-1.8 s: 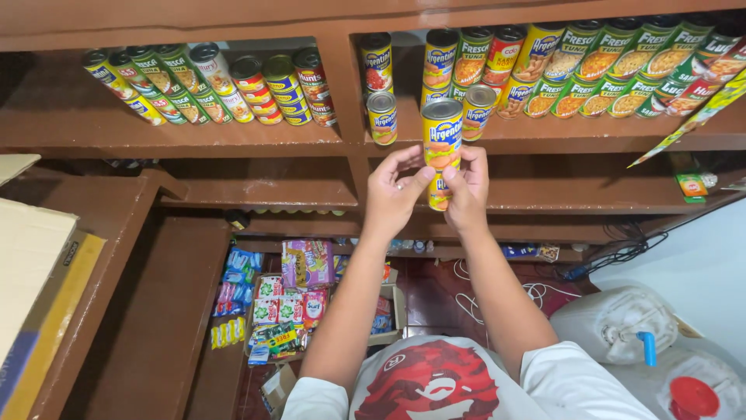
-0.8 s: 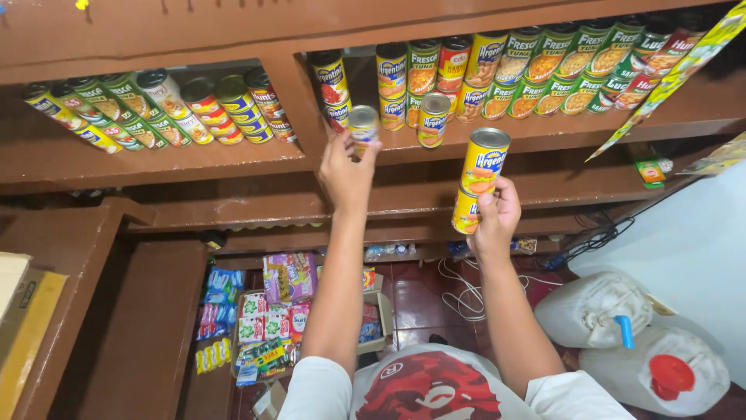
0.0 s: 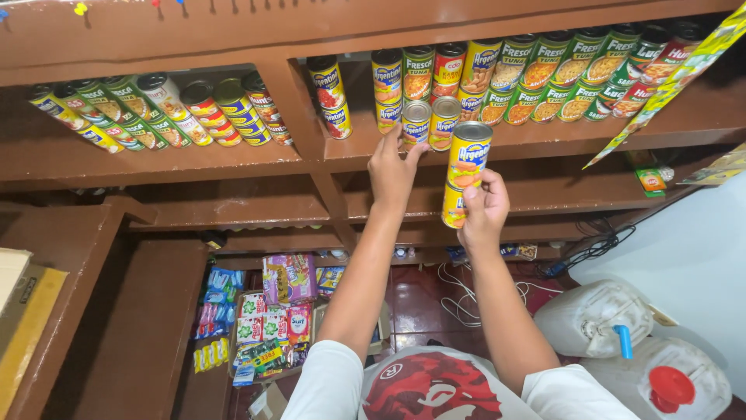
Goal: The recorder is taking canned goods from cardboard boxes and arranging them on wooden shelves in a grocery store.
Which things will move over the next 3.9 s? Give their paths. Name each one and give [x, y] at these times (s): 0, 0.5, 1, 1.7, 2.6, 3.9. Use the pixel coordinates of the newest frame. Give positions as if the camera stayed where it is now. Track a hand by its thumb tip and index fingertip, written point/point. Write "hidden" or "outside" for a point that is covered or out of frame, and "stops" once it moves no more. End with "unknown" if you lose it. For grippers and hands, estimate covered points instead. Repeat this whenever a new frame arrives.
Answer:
stacked pair of yellow Argentina cans: [465, 174] [397, 168] [350, 134] [357, 119] [353, 110] [355, 101]
left hand: [427, 147]/[398, 126] [374, 182]/[376, 169] [345, 152]/[336, 133] [348, 137]/[342, 118] [345, 147]/[338, 131] [349, 145]/[344, 131]
right hand: [471, 188]/[475, 176] [398, 181]/[407, 166] [355, 148]/[363, 129] [353, 137]/[359, 121] [353, 143]/[365, 131] [359, 140]/[368, 132]

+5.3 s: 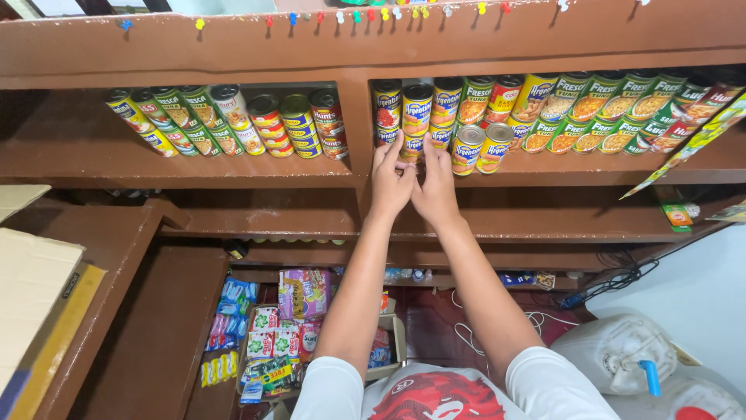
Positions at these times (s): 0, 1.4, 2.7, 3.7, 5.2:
stacked pair of yellow Argentina cans: [414, 124] [422, 116] [438, 116] stops
yellow Argentina can: [466, 149] [466, 149] [466, 149] [466, 149] [534, 247]
yellow Argentina can: [494, 148] [494, 148] [494, 148] [494, 148] [556, 200]
left hand: [410, 167]/[399, 130] [412, 187]/[412, 151] [412, 189]/[415, 153] [416, 188]/[415, 154] [516, 242]/[496, 216]
right hand: [411, 171]/[429, 134] [418, 190]/[420, 156] [422, 185]/[421, 154] [424, 194]/[426, 156] [515, 195]/[518, 182]

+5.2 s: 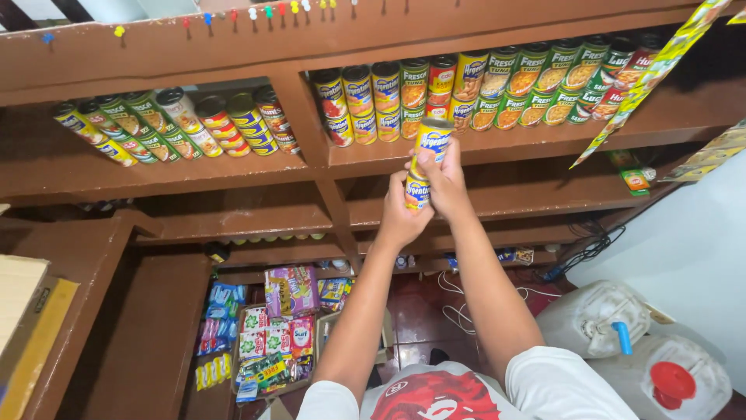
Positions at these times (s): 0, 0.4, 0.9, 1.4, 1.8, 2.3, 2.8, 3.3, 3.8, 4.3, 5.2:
yellow Argentina can: [417, 190] [399, 199] [399, 212] [499, 221] [587, 210] [598, 165] [607, 120] [615, 84] [588, 68] [577, 65] [574, 66]
yellow Argentina can: [432, 145] [410, 153] [412, 169] [526, 175] [627, 164] [645, 115] [650, 67] [640, 36] [598, 25] [583, 29] [576, 30]
left hand: [434, 201]/[414, 177] [417, 204]/[387, 169] [418, 218]/[391, 185] [519, 232]/[494, 195] [609, 222]/[583, 186] [613, 173]/[590, 138] [625, 125]/[604, 92] [632, 89]/[614, 54] [595, 105]/[585, 75] [595, 108]/[581, 74] [594, 104]/[575, 70]
right hand: [423, 153]/[429, 143] [401, 162]/[408, 150] [405, 175]/[419, 164] [515, 186]/[529, 174] [613, 180]/[627, 159] [627, 153]/[631, 124] [634, 103]/[636, 83] [626, 70]/[624, 57] [594, 51]/[589, 38] [580, 52]/[580, 36] [575, 53]/[573, 41]

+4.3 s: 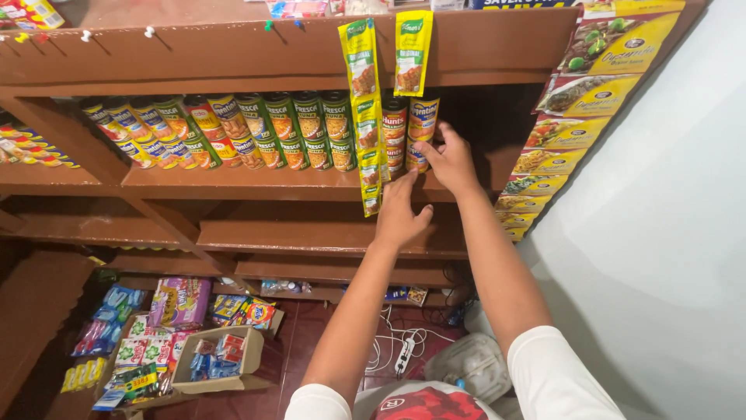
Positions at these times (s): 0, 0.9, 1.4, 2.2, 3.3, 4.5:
yellow Argentina can: [417, 156] [419, 155] [417, 152] [421, 151] [419, 151] [448, 148]
yellow Argentina can: [422, 119] [424, 117] [422, 113] [423, 112] [424, 111] [456, 108]
left hand: [428, 208]/[414, 169] [428, 203]/[407, 163] [430, 203]/[407, 162] [431, 200]/[409, 161] [435, 216]/[416, 169] [376, 263]/[369, 248]
right hand: [416, 144]/[423, 124] [416, 143]/[424, 127] [415, 139]/[419, 125] [418, 142]/[422, 129] [423, 145]/[443, 132] [384, 267]/[376, 251]

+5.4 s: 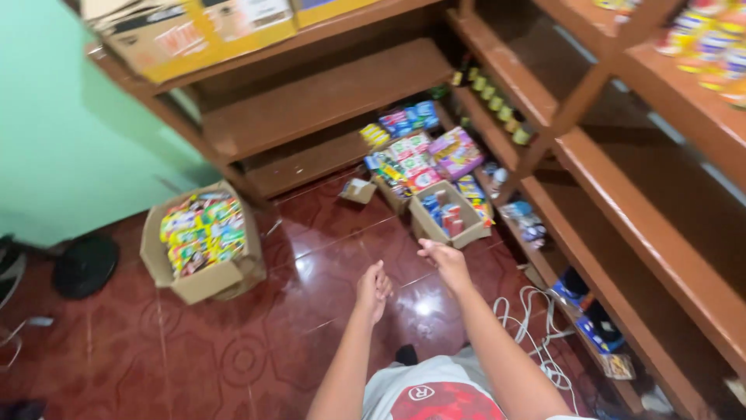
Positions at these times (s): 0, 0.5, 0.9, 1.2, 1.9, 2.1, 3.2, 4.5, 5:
left hand: [381, 263]/[378, 283] [313, 232]/[318, 231] [309, 174]/[314, 172] [313, 122]/[317, 122] [311, 20]/[310, 20] outside outside outside outside
right hand: [433, 242]/[422, 251] [348, 197]/[336, 210] [339, 153]/[333, 159] [346, 112]/[339, 116] [314, 14]/[311, 14] outside outside outside outside

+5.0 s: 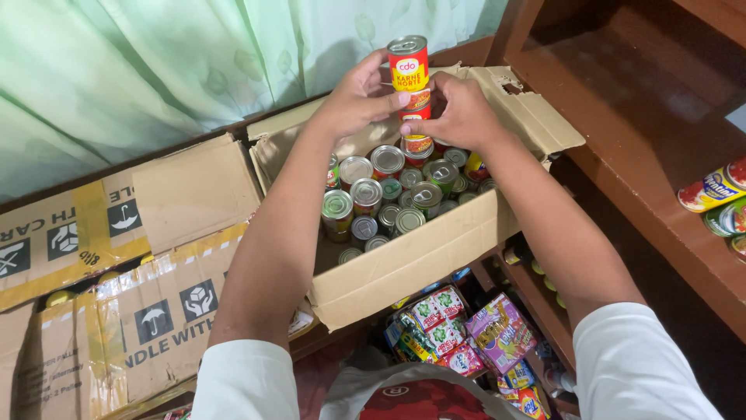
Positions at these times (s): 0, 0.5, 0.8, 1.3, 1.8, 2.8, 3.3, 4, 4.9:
red and yellow CDO Karne Norte can: [409, 71] [424, 59] [429, 53] [432, 50] [484, 47] [689, 128] [685, 122] [704, 115] [712, 115]
red and yellow CDO Karne Norte can: [417, 132] [412, 117] [421, 113] [421, 110] [478, 107] [655, 160] [647, 155] [665, 148] [670, 148]
left hand: [409, 97]/[403, 55] [413, 96]/[414, 82] [414, 95]/[418, 76] [419, 95]/[413, 55] [489, 98]/[474, 52] [661, 151]/[672, 131] [648, 157]/[644, 137] [652, 157]/[653, 138] [651, 165]/[652, 147]
right hand: [404, 130]/[420, 98] [422, 101]/[413, 92] [439, 80]/[426, 89] [435, 82]/[430, 82] [490, 87]/[490, 70] [670, 156]/[690, 141] [656, 172]/[672, 172] [612, 195]/[666, 167] [606, 193]/[668, 170]

